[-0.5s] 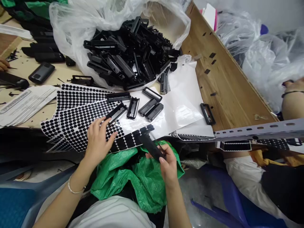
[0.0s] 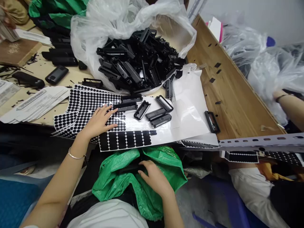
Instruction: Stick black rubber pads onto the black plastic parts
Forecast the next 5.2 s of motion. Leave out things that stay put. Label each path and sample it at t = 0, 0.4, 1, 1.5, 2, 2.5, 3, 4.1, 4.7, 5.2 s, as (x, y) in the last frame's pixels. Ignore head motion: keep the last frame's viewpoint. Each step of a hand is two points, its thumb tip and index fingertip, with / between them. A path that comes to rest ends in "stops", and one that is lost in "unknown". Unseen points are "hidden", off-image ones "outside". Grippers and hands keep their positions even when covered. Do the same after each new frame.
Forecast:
black plastic part: (124, 107) (120, 111) (121, 110) (121, 110) (121, 110) (121, 110) (127, 104) (133, 117) (132, 116) (129, 116)
sheet of round black rubber pads: (69, 123) (69, 123) (64, 132) (61, 137) (57, 128) (52, 116) (55, 117) stops
right hand: (141, 171)/(138, 165) (142, 159)/(137, 154) (134, 143)/(131, 129) (133, 142)/(131, 127) (99, 143)/(82, 141) (103, 141)/(93, 133) (129, 129)/(125, 126) (137, 117)/(136, 119) (136, 117)/(141, 121) (146, 121)/(146, 120)

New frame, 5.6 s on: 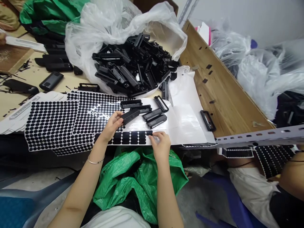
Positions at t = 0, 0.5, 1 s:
black plastic part: (129, 117) (134, 126) (137, 130)
left hand: (125, 118)/(123, 115) (136, 132)/(137, 126) (138, 132)/(134, 124)

